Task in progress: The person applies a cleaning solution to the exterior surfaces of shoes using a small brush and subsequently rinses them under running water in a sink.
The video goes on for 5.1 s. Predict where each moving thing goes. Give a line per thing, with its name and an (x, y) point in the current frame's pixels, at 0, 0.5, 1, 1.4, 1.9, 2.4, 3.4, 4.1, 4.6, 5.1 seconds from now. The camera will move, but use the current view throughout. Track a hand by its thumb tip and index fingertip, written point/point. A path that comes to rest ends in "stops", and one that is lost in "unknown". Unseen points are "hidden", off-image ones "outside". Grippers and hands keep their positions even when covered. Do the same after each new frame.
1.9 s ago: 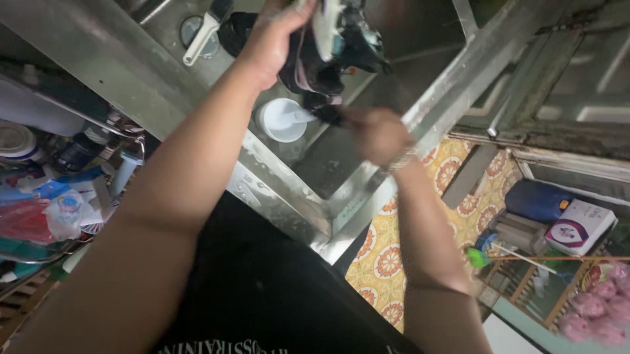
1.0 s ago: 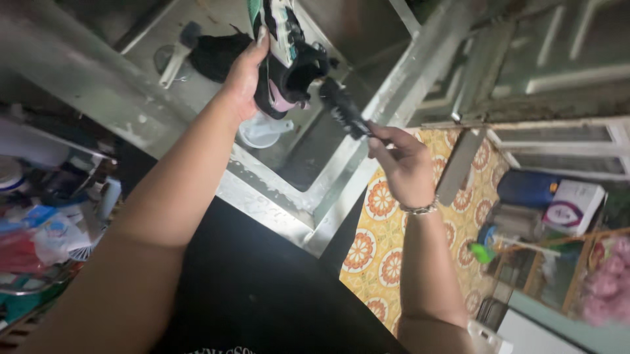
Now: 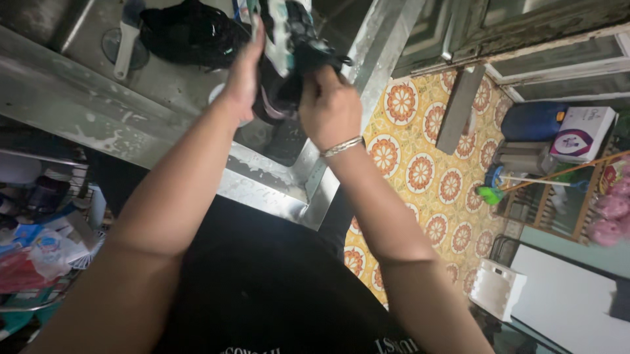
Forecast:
black, white and teal sneaker: (287, 54) (277, 52) (277, 60) (269, 46) (287, 68) (268, 54) (268, 52) (270, 56) (261, 58) (265, 55)
left hand: (247, 22)/(277, 19) (251, 16)/(278, 25) (246, 24)/(271, 29) (248, 14)/(274, 18) (262, 38)/(278, 37) (236, 18)/(259, 16) (237, 11)/(266, 16) (239, 18)/(250, 16) (231, 19)/(253, 19) (230, 16)/(248, 12)
right hand: (305, 81)/(308, 83) (305, 97)/(306, 97) (300, 85)/(303, 86) (306, 98)/(307, 97) (309, 106)/(310, 100) (298, 104)/(300, 101) (299, 97)/(300, 91) (294, 97)/(292, 90) (294, 89)/(294, 88) (294, 103)/(294, 99)

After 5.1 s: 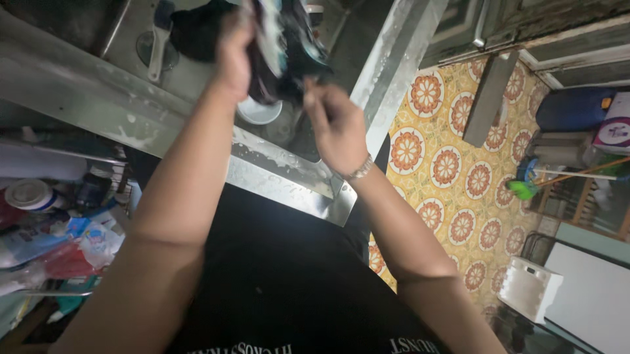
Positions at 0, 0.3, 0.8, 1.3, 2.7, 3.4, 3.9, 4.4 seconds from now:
black, white and teal sneaker: (280, 47) (290, 51) (284, 51) (293, 55) (230, 30) (218, 10) (259, 36) (280, 38)
black handled scrub brush: hidden hidden hidden hidden (282, 103) (270, 92) (325, 26) hidden
left hand: (244, 8)/(262, 2) (255, 10)/(271, 8) (255, 16)/(269, 19) (256, 29)/(277, 18) outside outside (221, 13)/(269, 17) (241, 7)/(284, 15)
right hand: (310, 96)/(310, 93) (311, 103)/(311, 98) (315, 106)/(315, 101) (316, 82)/(315, 89) (302, 122)/(297, 105) (299, 101)/(292, 93) (379, 53)/(365, 35) (304, 69)/(304, 62)

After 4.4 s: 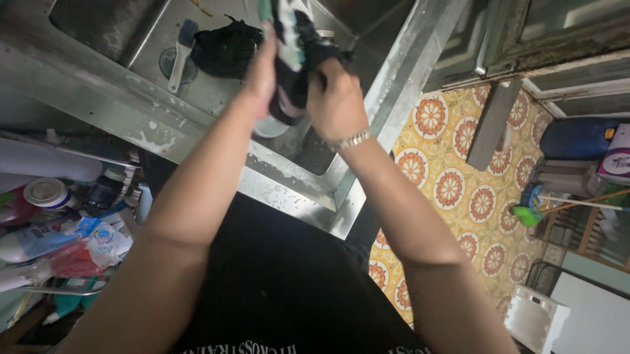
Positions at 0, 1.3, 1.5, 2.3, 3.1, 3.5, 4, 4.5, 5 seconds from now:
black, white and teal sneaker: (295, 54) (298, 66) (291, 62) (284, 59) (291, 62) (290, 65) (283, 61) (267, 54) (237, 40)
black handled scrub brush: hidden hidden hidden hidden hidden hidden hidden (300, 104) (276, 118)
left hand: (262, 25)/(299, 34) (270, 31)/(287, 25) (256, 24)/(287, 24) (245, 18)/(278, 19) (256, 30)/(279, 24) (252, 27)/(270, 17) (245, 15)/(267, 17) (231, 20)/(229, 8) outside
right hand: (316, 83)/(317, 76) (317, 96)/(320, 93) (321, 97)/(323, 95) (310, 99)/(313, 95) (320, 106)/(322, 102) (318, 113)/(320, 110) (313, 104)/(308, 110) (314, 114)/(312, 109) (284, 132)/(282, 117)

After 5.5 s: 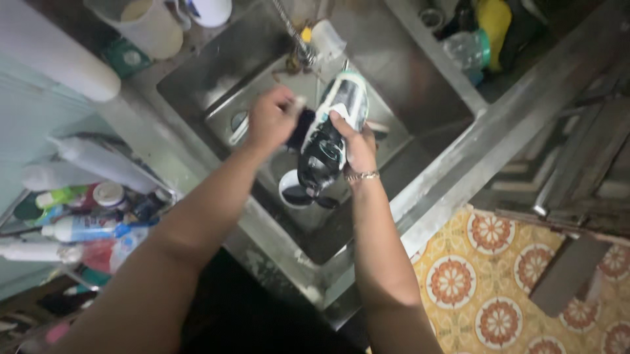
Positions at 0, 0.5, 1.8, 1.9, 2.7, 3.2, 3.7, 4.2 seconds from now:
black, white and teal sneaker: (332, 133) (360, 109) (336, 154) (335, 155) (339, 145) (345, 128) (354, 119) (359, 117)
left hand: (297, 99)/(292, 95) (278, 6)/outside (358, 101)/(338, 74) (358, 93)/(338, 73) (355, 93)/(332, 72) (348, 93)/(347, 86) (348, 105)/(347, 96) (339, 109)/(342, 99)
right hand: (336, 115)/(333, 112) (362, 97)/(393, 101) (333, 126)/(348, 119) (332, 124)/(348, 116) (341, 116)/(349, 114) (354, 106)/(364, 105) (374, 100)/(381, 100) (392, 98)/(394, 99)

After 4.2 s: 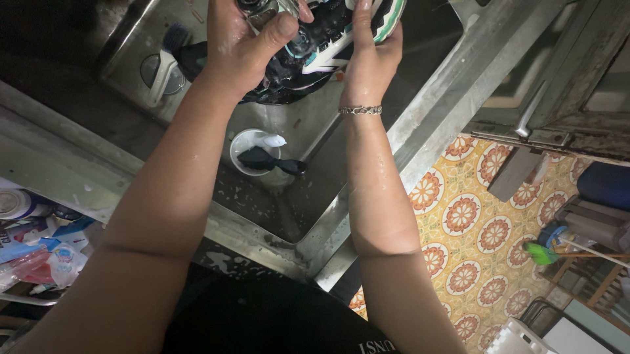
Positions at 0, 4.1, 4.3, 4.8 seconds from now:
black, white and teal sneaker: (323, 37) (389, 30) (407, 32) (322, 80)
left hand: (293, 28)/(296, 12) outside/(294, 5) outside/(280, 21) (275, 9)/(270, 19)
right hand: (365, 5)/(367, 5) (364, 17)/(394, 12) (367, 18)/(397, 13) (312, 34)/(350, 21)

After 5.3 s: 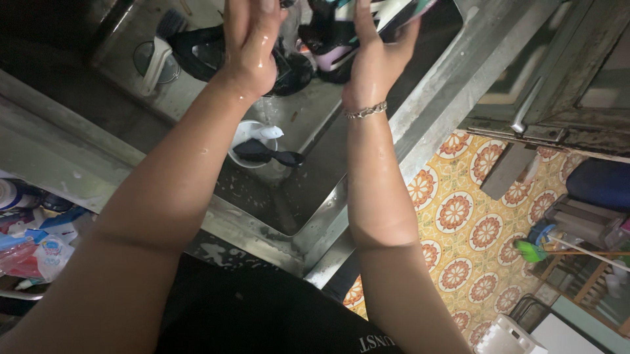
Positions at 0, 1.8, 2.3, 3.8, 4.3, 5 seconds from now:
black, white and teal sneaker: (354, 25) (360, 42) (273, 60) (210, 154) (215, 154) (283, 202)
orange and white scrub brush: (307, 56) (307, 56) hidden hidden hidden (327, 181)
left hand: (269, 3)/outside (260, 24)/(257, 29) (219, 53)/(207, 51) (184, 153)/(222, 145) (197, 165)/(225, 145) (281, 212)/(296, 200)
right hand: (365, 4)/outside (340, 25)/(392, 17) (256, 78)/(333, 45) (283, 120)/(278, 102) (268, 142)/(265, 133) (325, 198)/(331, 174)

